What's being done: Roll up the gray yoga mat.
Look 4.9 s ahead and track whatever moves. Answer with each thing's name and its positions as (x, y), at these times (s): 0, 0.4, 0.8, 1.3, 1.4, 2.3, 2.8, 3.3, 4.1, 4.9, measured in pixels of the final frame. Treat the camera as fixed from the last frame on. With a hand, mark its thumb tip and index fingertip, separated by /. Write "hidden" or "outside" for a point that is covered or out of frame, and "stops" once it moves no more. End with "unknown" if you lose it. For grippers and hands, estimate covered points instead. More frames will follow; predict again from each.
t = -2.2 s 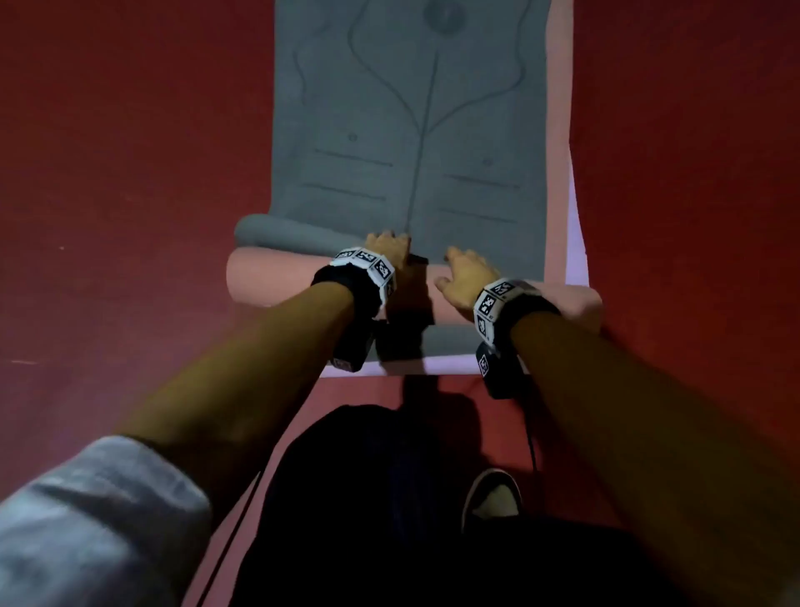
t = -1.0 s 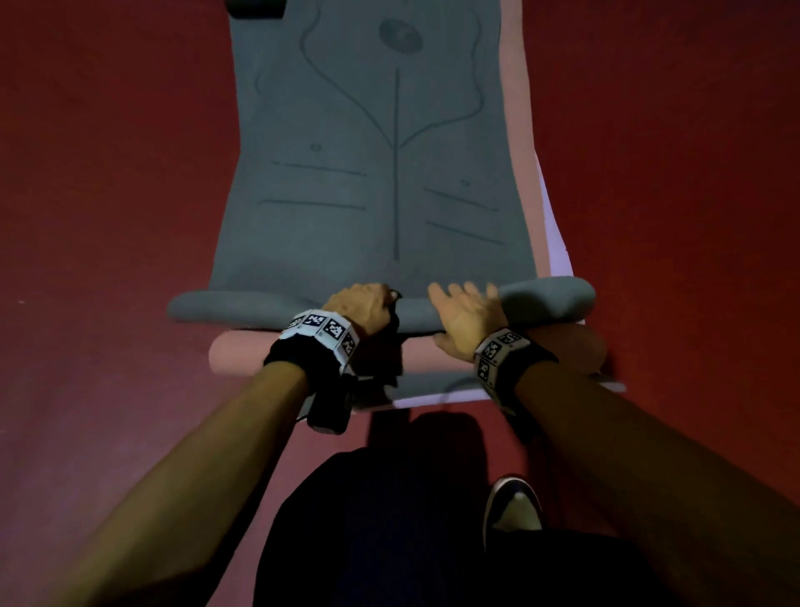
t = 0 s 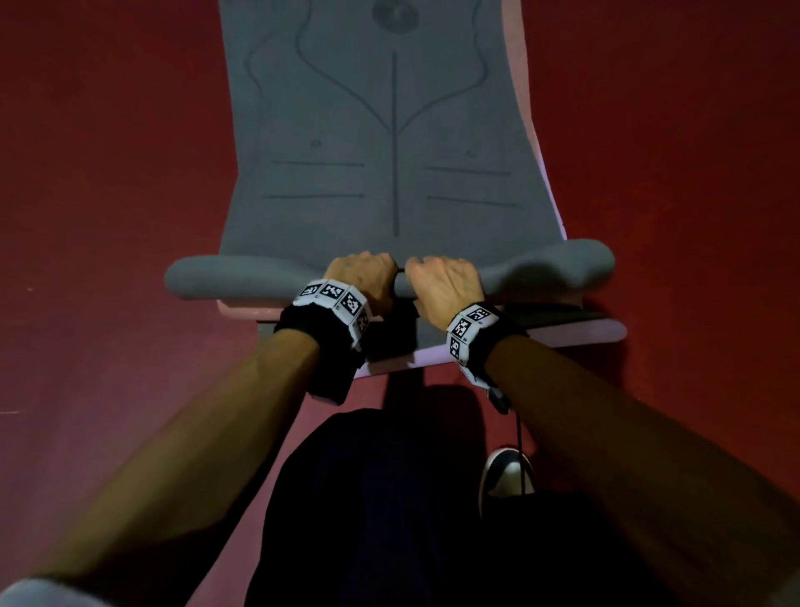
gray yoga mat: (395, 169) (394, 154) (389, 151) (397, 166) (397, 165) (400, 153) (399, 147) (398, 149) (397, 185) (391, 205)
left hand: (393, 299)/(386, 280) (383, 296)/(385, 267) (385, 291)/(375, 275) (392, 335)/(388, 303) (383, 334)/(382, 310) (402, 312)/(396, 281) (404, 307)/(402, 281) (395, 307)/(395, 283) (401, 315)/(396, 272) (391, 342)/(387, 304)
right hand: (426, 295)/(419, 273) (414, 295)/(415, 277) (428, 304)/(430, 274) (427, 344)/(433, 323) (429, 337)/(433, 316) (432, 309)/(427, 280) (430, 310)/(427, 272) (414, 313)/(413, 271) (419, 314)/(422, 284) (402, 344)/(409, 295)

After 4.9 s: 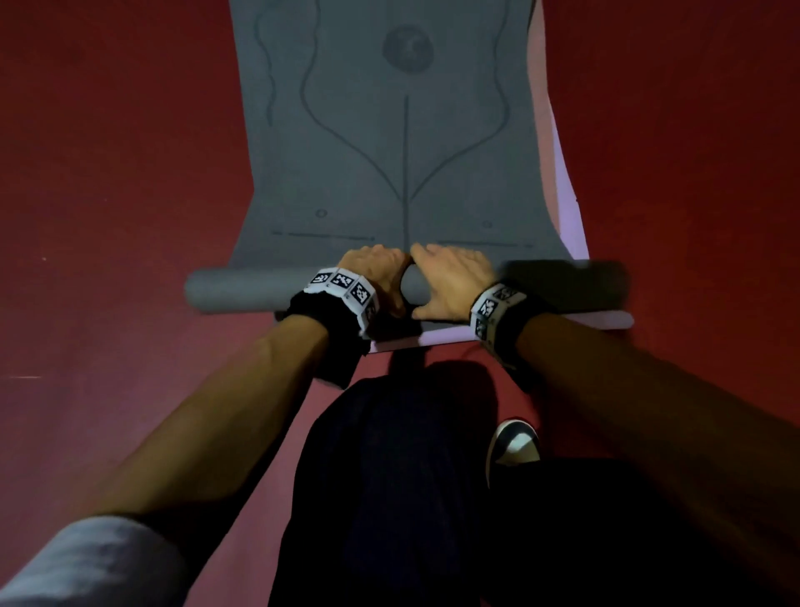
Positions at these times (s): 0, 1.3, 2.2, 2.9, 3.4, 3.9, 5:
left hand: (404, 313)/(400, 276) (407, 310)/(405, 257) (393, 312)/(400, 267) (398, 305)/(400, 257) (395, 309)/(410, 252) (399, 326)/(403, 281) (402, 311)/(401, 256)
right hand: (415, 316)/(422, 267) (423, 307)/(428, 255) (415, 307)/(422, 253) (424, 306)/(424, 249) (420, 308)/(426, 251) (417, 318)/(425, 255) (418, 321)/(417, 255)

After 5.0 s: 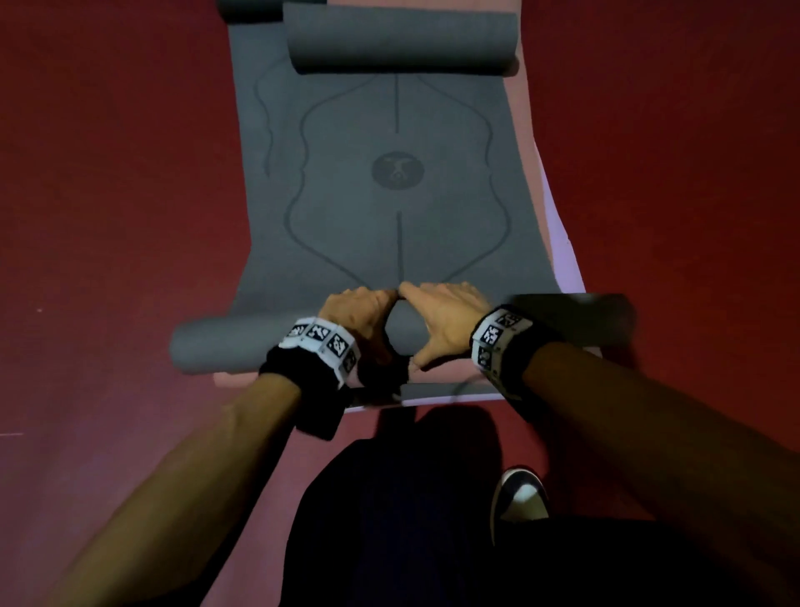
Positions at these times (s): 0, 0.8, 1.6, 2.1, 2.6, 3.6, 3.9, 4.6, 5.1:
gray yoga mat: (400, 210) (401, 218) (399, 219) (398, 229) (395, 241) (397, 241) (393, 242) (393, 232) (393, 235)
left hand: (396, 359)/(394, 303) (392, 360)/(388, 308) (390, 359)/(384, 299) (383, 376)/(380, 313) (377, 386)/(386, 335) (382, 388)/(387, 317) (373, 388)/(383, 334) (372, 367)/(377, 306) (369, 379)/(374, 285)
right hand: (412, 370)/(410, 302) (424, 362)/(426, 305) (434, 365)/(431, 319) (425, 366)/(419, 307) (428, 382)/(422, 324) (422, 379)/(421, 330) (411, 382)/(413, 328) (397, 351)/(403, 301) (392, 347)/(401, 309)

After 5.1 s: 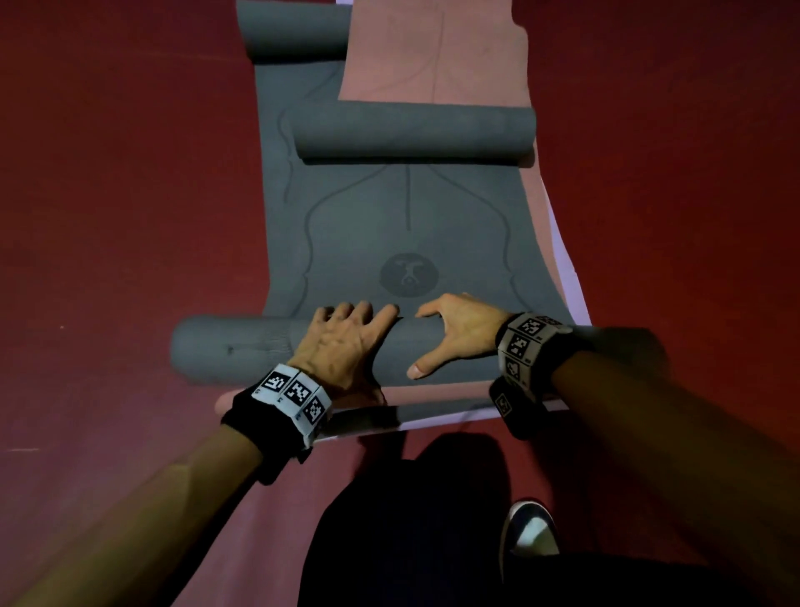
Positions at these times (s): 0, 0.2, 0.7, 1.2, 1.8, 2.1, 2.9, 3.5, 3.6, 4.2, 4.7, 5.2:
gray yoga mat: (410, 267) (407, 266) (405, 265) (405, 257) (412, 269) (407, 276) (414, 291) (414, 291) (413, 289) (410, 275) (414, 283) (417, 288)
left hand: (384, 405)/(390, 313) (391, 404)/(386, 316) (398, 382)/(387, 319) (394, 371)/(385, 309) (396, 403)/(400, 321) (384, 395)/(403, 335) (401, 423)/(408, 350) (397, 416)/(401, 349) (397, 417)/(401, 339) (400, 379)/(395, 318) (398, 395)/(399, 319) (399, 402)/(404, 323)
right hand: (408, 374)/(415, 336) (403, 370)/(412, 331) (435, 385)/(434, 311) (434, 368)/(438, 292) (455, 387)/(457, 328) (456, 405)/(436, 320) (454, 409)/(442, 353) (449, 404)/(435, 348) (448, 403)/(436, 349) (445, 394)/(438, 304) (451, 376)/(445, 326) (463, 384)/(446, 332)

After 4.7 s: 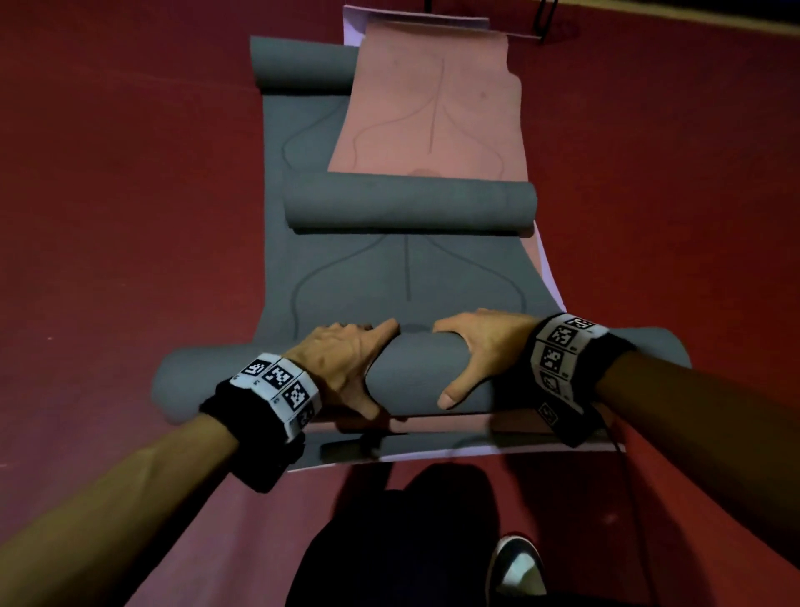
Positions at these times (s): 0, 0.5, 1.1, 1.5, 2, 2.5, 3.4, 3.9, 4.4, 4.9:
gray yoga mat: (410, 310) (413, 316) (418, 312) (421, 315) (423, 321) (426, 320) (426, 335) (428, 339) (430, 343) (430, 346)
left hand: (390, 421)/(393, 345) (391, 428)/(398, 349) (400, 416)/(409, 341) (405, 402)/(411, 343) (404, 396)/(407, 346) (409, 401)/(416, 338) (406, 396)/(420, 345) (409, 408)/(421, 342) (407, 425)/(421, 343) (409, 417)/(422, 341)
right hand: (443, 404)/(438, 354) (454, 412)/(439, 360) (453, 402)/(438, 345) (453, 403)/(440, 336) (455, 413)/(438, 332) (452, 408)/(439, 339) (446, 422)/(429, 328) (442, 412)/(435, 345) (446, 410)/(442, 346) (448, 410)/(437, 341)

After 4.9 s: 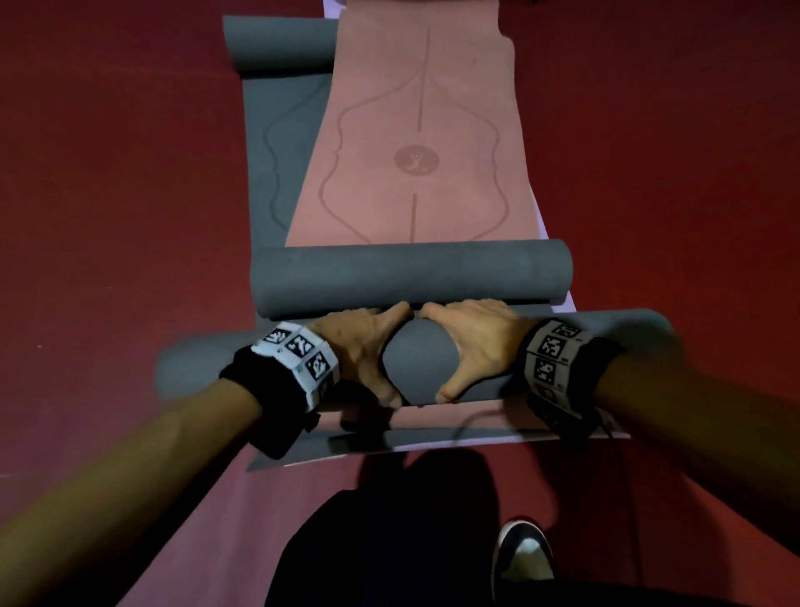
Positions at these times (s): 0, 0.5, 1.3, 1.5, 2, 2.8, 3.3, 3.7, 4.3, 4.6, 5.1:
gray yoga mat: (416, 333) (414, 336) (420, 344) (422, 349) (423, 352) (428, 371) (424, 380) (427, 355) (431, 355) (430, 369) (423, 391)
left hand: (396, 409)/(408, 328) (398, 392)/(405, 334) (404, 406)/(409, 342) (395, 420)/(406, 338) (404, 417)/(418, 342) (404, 421)/(414, 352) (406, 421)/(423, 357) (403, 394)/(425, 342) (398, 381)/(428, 341) (404, 417)/(419, 355) (394, 463)/(419, 401)
right hand: (437, 399)/(424, 327) (435, 412)/(423, 318) (437, 407)/(428, 334) (438, 405)/(430, 341) (441, 404)/(433, 337) (440, 411)/(433, 356) (426, 321)/(443, 346) (437, 313)/(458, 328) (459, 383)/(455, 345) (458, 403)/(455, 375) (458, 461)/(452, 398)

